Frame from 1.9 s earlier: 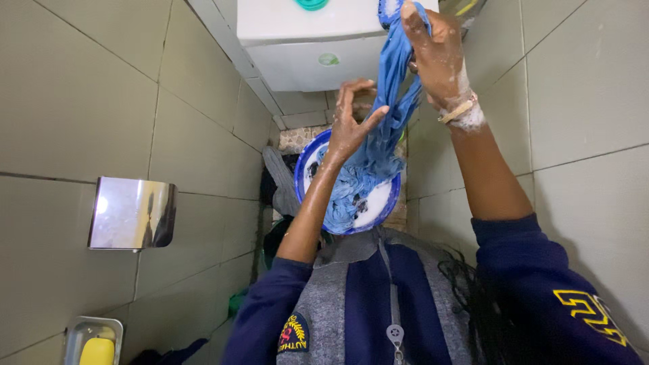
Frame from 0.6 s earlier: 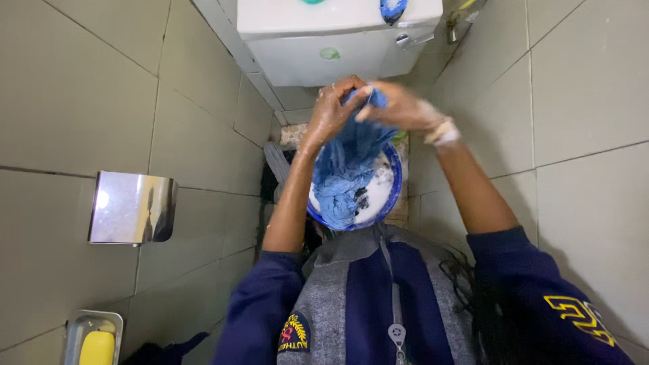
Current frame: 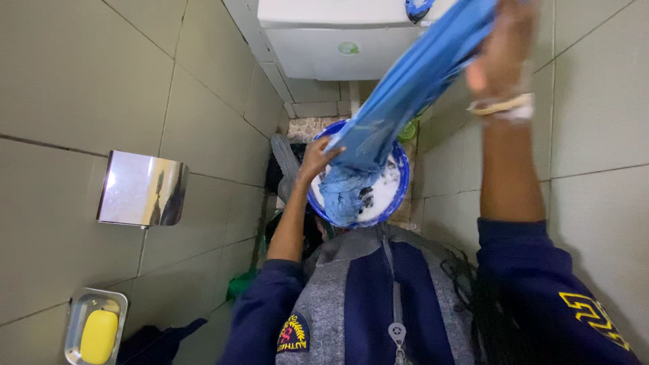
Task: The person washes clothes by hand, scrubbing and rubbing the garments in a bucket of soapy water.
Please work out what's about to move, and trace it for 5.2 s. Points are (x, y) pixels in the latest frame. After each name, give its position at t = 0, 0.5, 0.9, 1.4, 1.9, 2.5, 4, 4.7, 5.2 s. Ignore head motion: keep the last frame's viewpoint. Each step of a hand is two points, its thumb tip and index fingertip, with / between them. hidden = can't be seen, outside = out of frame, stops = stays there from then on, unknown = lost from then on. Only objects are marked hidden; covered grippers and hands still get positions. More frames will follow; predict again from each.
light blue garment: (385, 117) (417, 117) (418, 104) (401, 111) (360, 147) (369, 121) (373, 114) (356, 160) (311, 124)
left hand: (339, 146)/(335, 143) (345, 134)/(337, 116) (379, 110)/(378, 105) (332, 93)/(337, 99) (409, 80)/(406, 78) (337, 90)/(334, 80) (249, 87)/(262, 83) (336, 113)/(338, 104) (277, 103)/(285, 101)
right hand: outside outside (534, 6)/outside (555, 2)/outside (377, 115)/(378, 90) (401, 67)/(400, 77) (492, 57)/(485, 70) (347, 109)/(347, 103) (418, 141)/(414, 142)

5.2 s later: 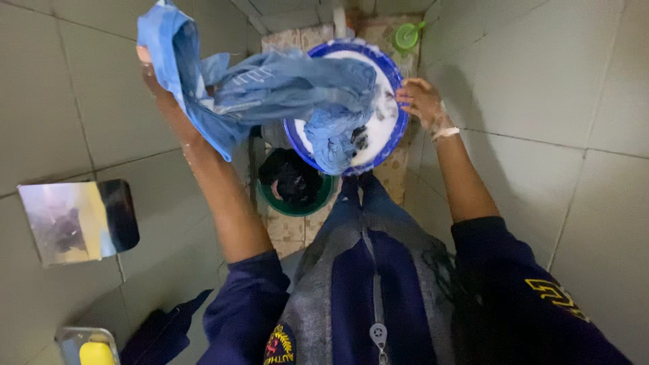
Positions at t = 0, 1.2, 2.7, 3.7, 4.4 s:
light blue garment: (269, 91) (316, 135) (340, 146) (337, 135) (323, 133)
left hand: (215, 72)/(228, 62) (282, 127)/(287, 133) (342, 140)/(337, 153) (347, 157)/(327, 143) (336, 164)/(330, 162)
right hand: (406, 84)/(403, 83) (339, 169)/(328, 144) (377, 109)/(375, 100) (378, 115)/(381, 108) (309, 128)/(309, 114)

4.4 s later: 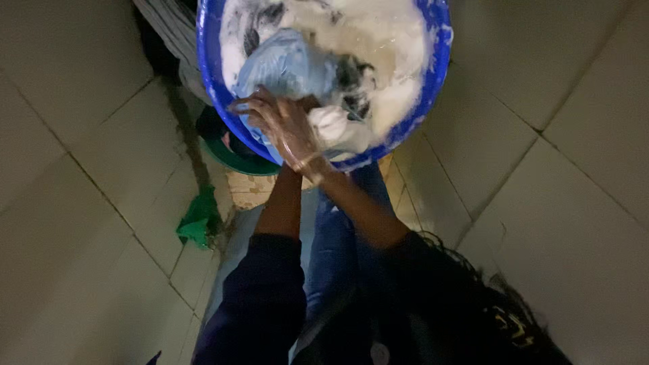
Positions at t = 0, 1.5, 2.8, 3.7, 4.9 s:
light blue garment: (286, 73) (257, 99) (333, 134) (315, 182) (313, 148)
left hand: (313, 122)/(304, 119) (247, 115)/(251, 91) (285, 165)/(307, 157) (264, 164)/(305, 146) (249, 166)/(287, 145)
right hand: (262, 112)/(256, 89) (297, 88)/(310, 79) (293, 178)/(300, 160) (292, 161)/(293, 151) (271, 214)/(285, 183)

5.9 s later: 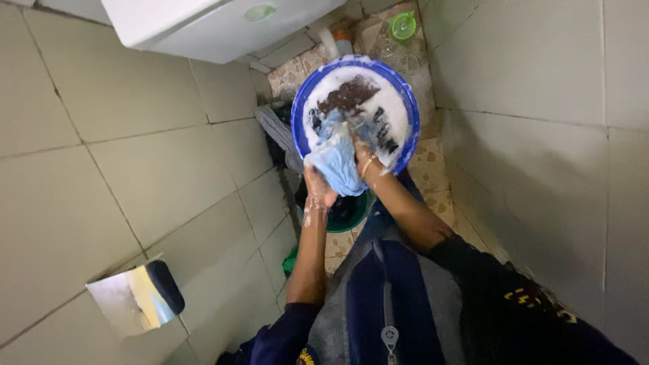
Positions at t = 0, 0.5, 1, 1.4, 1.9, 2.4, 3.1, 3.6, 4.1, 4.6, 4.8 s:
light blue garment: (337, 157) (341, 159) (347, 158) (346, 144) (320, 145) (313, 144) (324, 157) (307, 151) (285, 152) (304, 139) (326, 164)
tan laundry soap bar: hidden hidden hidden hidden hidden (330, 119) (331, 103) (334, 125) hidden hidden hidden
left hand: (316, 152)/(337, 142) (313, 162)/(333, 144) (334, 158)/(347, 147) (319, 154)/(336, 142) (275, 148)/(319, 117) (266, 141)/(304, 102) (277, 147)/(311, 119) (253, 161)/(287, 118) (249, 167)/(270, 111) (249, 165)/(283, 115) (253, 157)/(286, 121)
right hand: (345, 128)/(335, 130) (353, 140)/(343, 140) (340, 135)/(327, 130) (341, 127)/(327, 117) (320, 129)/(305, 113) (331, 144)/(312, 118) (327, 108)/(328, 78) (327, 146)/(322, 125) (276, 163)/(292, 129) (281, 174)/(269, 142) (279, 133)/(271, 97)

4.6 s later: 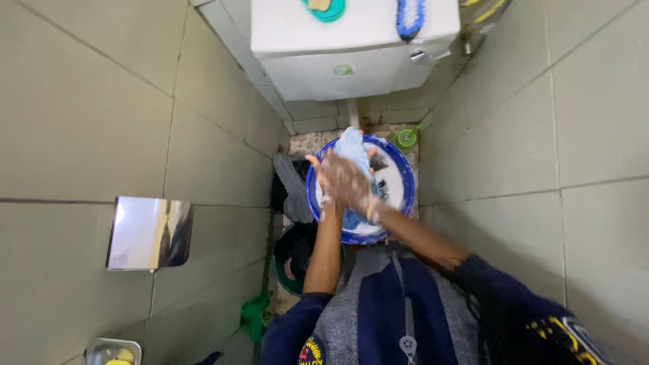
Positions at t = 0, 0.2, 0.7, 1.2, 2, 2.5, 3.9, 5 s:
light blue garment: (352, 157) (355, 188) (356, 182) (354, 175) (335, 173) (360, 186) (359, 181) (363, 171)
tan laundry soap bar: hidden hidden (352, 126) (373, 172) hidden hidden hidden hidden
left hand: (307, 157)/(338, 139) (308, 156)/(333, 150) (313, 156)/(353, 146) stops
right hand: (318, 183)/(322, 152) (331, 150)/(339, 122) (346, 133)/(354, 118) (380, 150)/(363, 152) (338, 166)/(344, 158) (355, 140)/(357, 143) (344, 152)/(348, 137) (364, 136)/(343, 140)

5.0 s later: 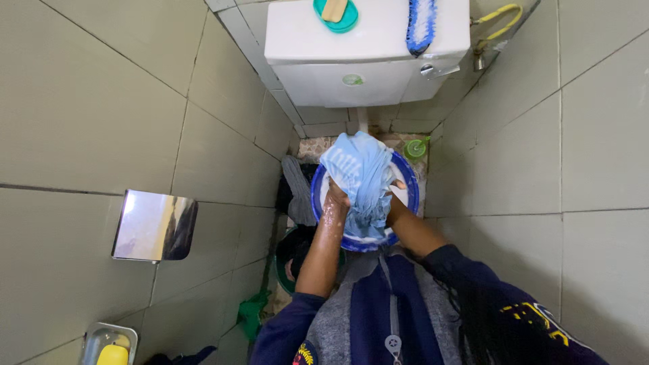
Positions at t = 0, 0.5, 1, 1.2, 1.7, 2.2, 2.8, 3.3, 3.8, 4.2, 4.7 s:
light blue garment: (361, 177) (361, 155) (342, 183) (347, 170) (348, 182) (350, 180) (346, 174) (348, 189) (358, 175) (336, 183) (351, 197)
left hand: (342, 155)/(365, 147) (343, 151)/(354, 146) (322, 151)/(340, 140) (325, 151)/(342, 138) (331, 153)/(350, 140) (332, 156)/(352, 144) (326, 155)/(346, 144) (325, 155)/(345, 147) (340, 160)/(363, 154) (321, 158)/(341, 151) (323, 167)/(347, 162)
right hand: (363, 144)/(343, 146) (364, 121)/(355, 118) (318, 161)/(327, 136) (341, 124)/(344, 113) (340, 140)/(344, 135) (352, 149)/(348, 147) (339, 152)/(343, 135) (335, 177)/(338, 157) (357, 149)/(352, 142) (333, 177)/(330, 168) (347, 161)/(342, 151)

